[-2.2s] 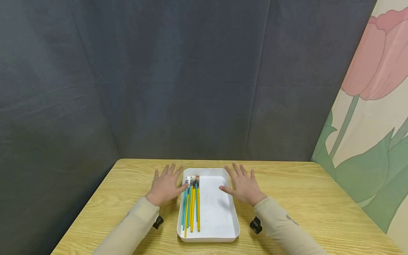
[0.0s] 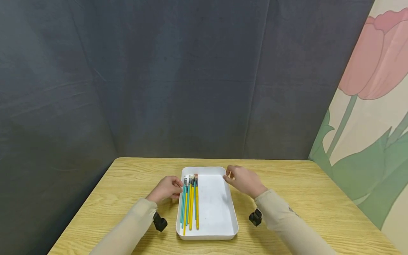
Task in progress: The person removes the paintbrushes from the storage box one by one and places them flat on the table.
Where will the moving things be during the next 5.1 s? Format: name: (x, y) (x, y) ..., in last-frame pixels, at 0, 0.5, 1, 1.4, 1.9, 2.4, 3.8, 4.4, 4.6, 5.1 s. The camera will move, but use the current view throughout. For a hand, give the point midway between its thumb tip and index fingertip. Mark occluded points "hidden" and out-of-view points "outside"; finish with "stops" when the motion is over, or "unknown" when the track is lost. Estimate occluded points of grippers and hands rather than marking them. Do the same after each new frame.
yellow paintbrush with brown bristles: (197, 202) (197, 202) (197, 202) (197, 202) (198, 202) (197, 202) (200, 195) (223, 185) (233, 183) (241, 191)
right hand: (230, 178) (212, 173) (202, 180) (202, 186) (201, 189) (200, 191) (202, 182) (225, 169) (235, 168) (242, 177)

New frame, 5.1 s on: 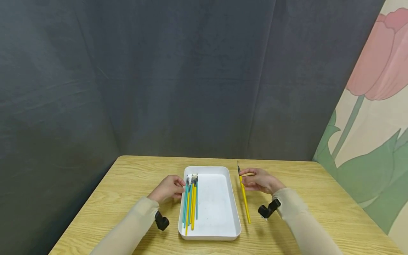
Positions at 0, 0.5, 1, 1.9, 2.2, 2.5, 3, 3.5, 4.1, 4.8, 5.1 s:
yellow paintbrush with brown bristles: (244, 192) (241, 197) (240, 200) (239, 201) (240, 201) (239, 201) (239, 201) (235, 187) stops
right hand: (245, 178) (243, 184) (242, 187) (240, 190) (240, 189) (240, 189) (240, 188) (241, 187) (235, 175) (207, 177) (202, 181)

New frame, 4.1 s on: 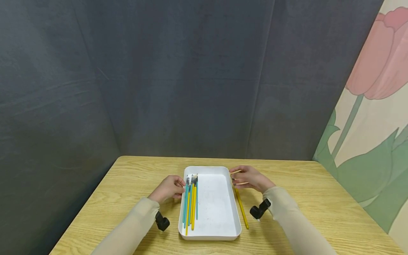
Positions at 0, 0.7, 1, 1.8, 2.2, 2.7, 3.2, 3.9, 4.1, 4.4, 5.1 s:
thin teal paintbrush: (197, 197) (197, 197) (197, 197) (197, 197) (197, 198) (199, 198) (201, 197) (205, 191) (210, 187) (222, 180) (243, 185)
right hand: (236, 174) (207, 177) (203, 181) (202, 189) (201, 189) (202, 190) (203, 190) (207, 181) (212, 176) (224, 169) (244, 175)

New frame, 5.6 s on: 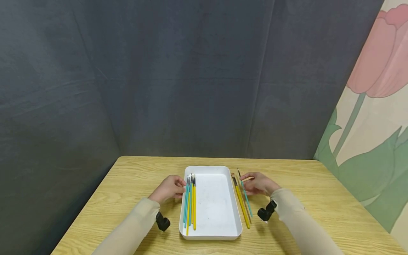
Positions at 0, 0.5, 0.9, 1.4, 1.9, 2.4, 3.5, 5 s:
right hand: (246, 184) (248, 188) (247, 189) (246, 190) (245, 191) (245, 190) (242, 175) (198, 188)

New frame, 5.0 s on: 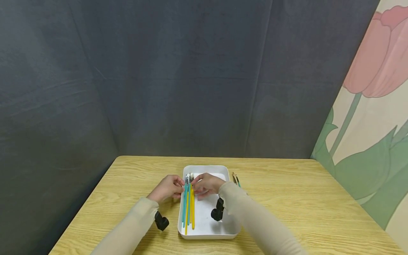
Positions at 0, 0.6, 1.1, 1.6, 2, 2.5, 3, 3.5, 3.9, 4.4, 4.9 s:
yellow paintbrush with white bristles: (193, 201) (193, 201) (193, 202) (194, 201) (195, 200) (200, 191) (224, 187) (242, 192) (249, 195) stops
right hand: (197, 187) (196, 190) (197, 192) (197, 192) (197, 189) (203, 178) (225, 174) (242, 179) (248, 182) (250, 184) (250, 186)

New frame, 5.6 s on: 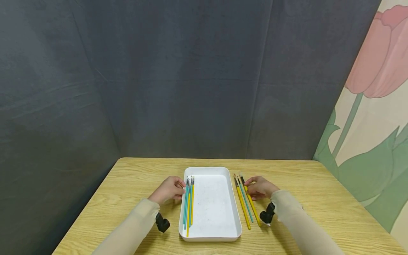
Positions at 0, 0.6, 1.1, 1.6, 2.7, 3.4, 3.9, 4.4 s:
yellow paintbrush with white bristles: (251, 200) (250, 200) (250, 199) (248, 191) stops
right hand: (250, 189) (250, 190) (250, 189) (251, 182) (210, 177) (197, 188) (197, 192) (197, 193)

